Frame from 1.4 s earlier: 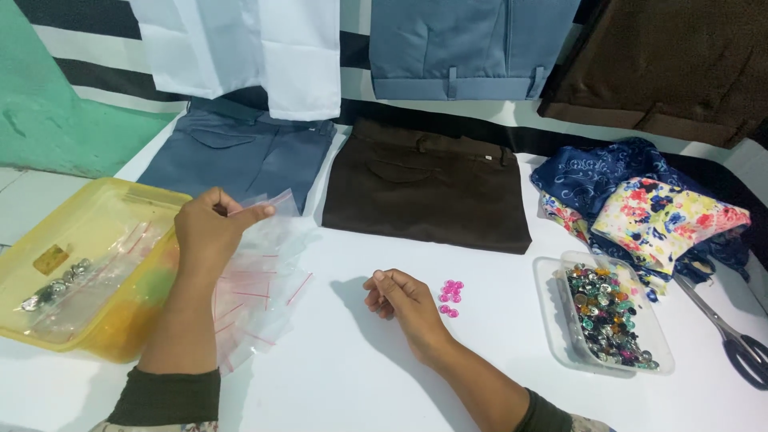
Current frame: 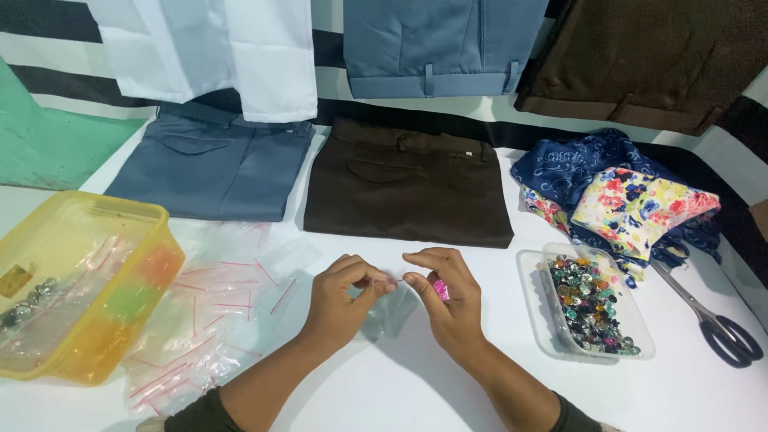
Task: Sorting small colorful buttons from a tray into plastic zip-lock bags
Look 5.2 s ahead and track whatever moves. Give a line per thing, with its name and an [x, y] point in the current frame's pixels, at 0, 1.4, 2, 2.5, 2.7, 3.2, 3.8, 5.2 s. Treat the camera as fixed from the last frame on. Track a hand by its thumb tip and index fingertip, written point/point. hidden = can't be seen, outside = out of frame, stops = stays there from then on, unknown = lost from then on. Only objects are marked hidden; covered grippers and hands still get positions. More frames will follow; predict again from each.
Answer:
small clear zip-lock bag: [384, 302] [388, 301] [376, 289] [379, 293] stops
pink button: [444, 284] [444, 284] [444, 284] [444, 280] [444, 280] [404, 288] hidden hidden
left hand: [396, 281]/[390, 282] [403, 319]/[409, 266] [405, 304]/[393, 254] [408, 307]/[398, 259] stops
right hand: [410, 272]/[405, 256] [392, 301]/[394, 287] [454, 277]/[446, 269] [450, 285]/[442, 273] [447, 286]/[442, 274] [402, 298]/[402, 277] [449, 273]/[434, 264] [441, 283]/[436, 272]

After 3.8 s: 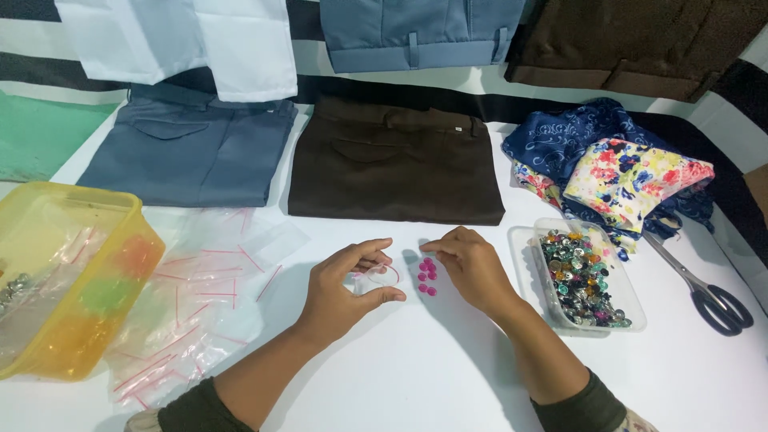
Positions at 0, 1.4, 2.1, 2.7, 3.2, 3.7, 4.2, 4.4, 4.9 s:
right hand: [440, 254]/[425, 246] [432, 265]/[427, 254] [418, 272]/[418, 262] [396, 268]/[396, 258] [434, 273]/[427, 266] [423, 271]/[419, 259] [411, 270]/[407, 256] [435, 266]/[429, 258] [429, 275]/[425, 267]

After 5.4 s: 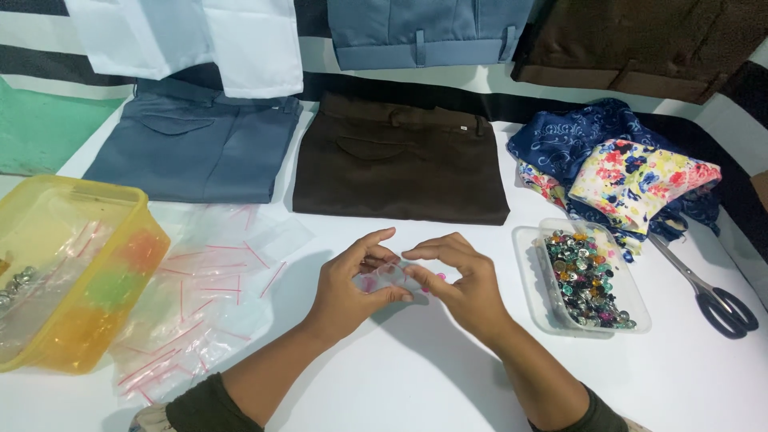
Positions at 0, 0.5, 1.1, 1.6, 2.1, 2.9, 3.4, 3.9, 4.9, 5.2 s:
small clear zip-lock bag: [382, 278] [380, 280] [381, 280] [381, 281] [381, 281] [380, 280] [380, 280] [379, 277] [224, 247] [66, 244]
pink button: [440, 277] [424, 274] [405, 270] hidden hidden hidden hidden hidden hidden hidden
pink button: [435, 292] [435, 292] [435, 292] [435, 292] [435, 292] [435, 292] [416, 264] hidden hidden hidden
left hand: [413, 298]/[393, 233] [411, 299]/[393, 235] [413, 298]/[394, 232] [411, 298]/[392, 233] [411, 299]/[392, 233] [410, 297]/[392, 232] [409, 297]/[391, 234] [407, 286]/[389, 229] [211, 260]/[241, 234] [17, 223]/outside
right hand: [408, 270]/[406, 256] [444, 282]/[439, 272] [402, 275]/[402, 260] [424, 280]/[423, 267] [419, 269]/[417, 258] [430, 271]/[429, 264] [415, 272]/[416, 258] [412, 285]/[401, 271] [237, 249]/[237, 256] [80, 252]/[90, 223]

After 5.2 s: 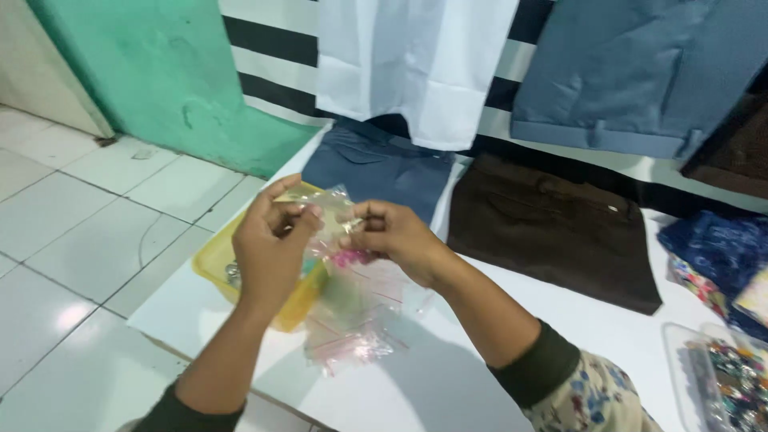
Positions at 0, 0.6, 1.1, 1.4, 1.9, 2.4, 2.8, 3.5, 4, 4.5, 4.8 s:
small clear zip-lock bag: [340, 234] [306, 238] [304, 238] [327, 237] hidden hidden hidden hidden hidden hidden hidden
left hand: [316, 212]/[295, 178] [313, 243]/[318, 230] [303, 232]/[305, 222] [328, 212]/[341, 191] [591, 352]/[606, 343] [739, 420]/[759, 406] [726, 419]/[738, 407] [734, 397]/[764, 374] [733, 401]/[760, 375] [739, 405]/[751, 380] [732, 412]/[745, 387]
right hand: [343, 241]/[343, 221] [321, 231]/[323, 222] [321, 224]/[325, 231] [372, 231]/[373, 232] [633, 348]/[630, 341] outside outside/[758, 423] outside [748, 392]/[746, 378] [749, 396]/[745, 385] [746, 402]/[745, 390]

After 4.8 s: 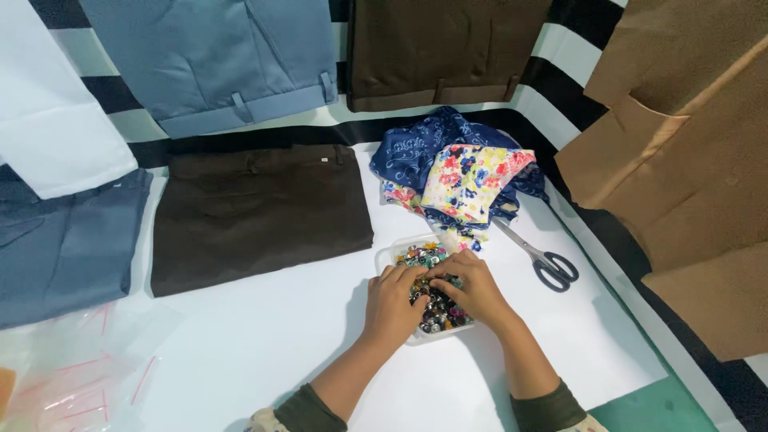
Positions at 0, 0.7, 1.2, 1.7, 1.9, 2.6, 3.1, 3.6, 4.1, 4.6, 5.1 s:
silver-rimmed dark gem button: hidden hidden hidden hidden hidden hidden [299, 287] [291, 301] [298, 303] stops
left hand: [424, 297]/[425, 273] [423, 288]/[430, 272] [426, 289]/[433, 280] [439, 295]/[432, 290] [437, 289]/[433, 289] [340, 302]/[343, 293] [284, 298]/[287, 293] [285, 306]/[287, 292] [284, 302]/[279, 286] [364, 287]/[369, 275] [418, 263]/[422, 255]
right hand: [430, 283]/[428, 275] [434, 282]/[432, 277] [443, 276]/[439, 268] [439, 277]/[436, 270] [440, 277]/[437, 270] [426, 292]/[419, 294] [304, 288]/[300, 284] [296, 297]/[290, 295] [301, 297]/[293, 287] [410, 249]/[408, 242] [448, 260]/[443, 250]

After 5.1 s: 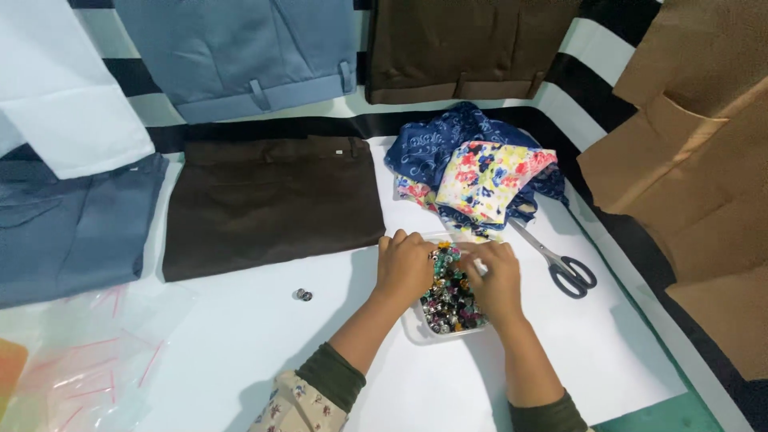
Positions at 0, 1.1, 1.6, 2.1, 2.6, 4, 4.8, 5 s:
left hand: [429, 261]/[434, 253] [441, 263]/[439, 258] [430, 264]/[442, 268] [429, 270]/[440, 267] [426, 272]/[436, 266] [428, 280]/[444, 265] [441, 300]/[445, 293] [439, 297]/[445, 285]
right hand: [461, 259]/[457, 249] [456, 264]/[453, 262] [456, 266]/[452, 263] [454, 266]/[446, 263] [448, 276]/[447, 271] [462, 283]/[452, 267] [461, 304]/[454, 293] [461, 304]/[454, 295]

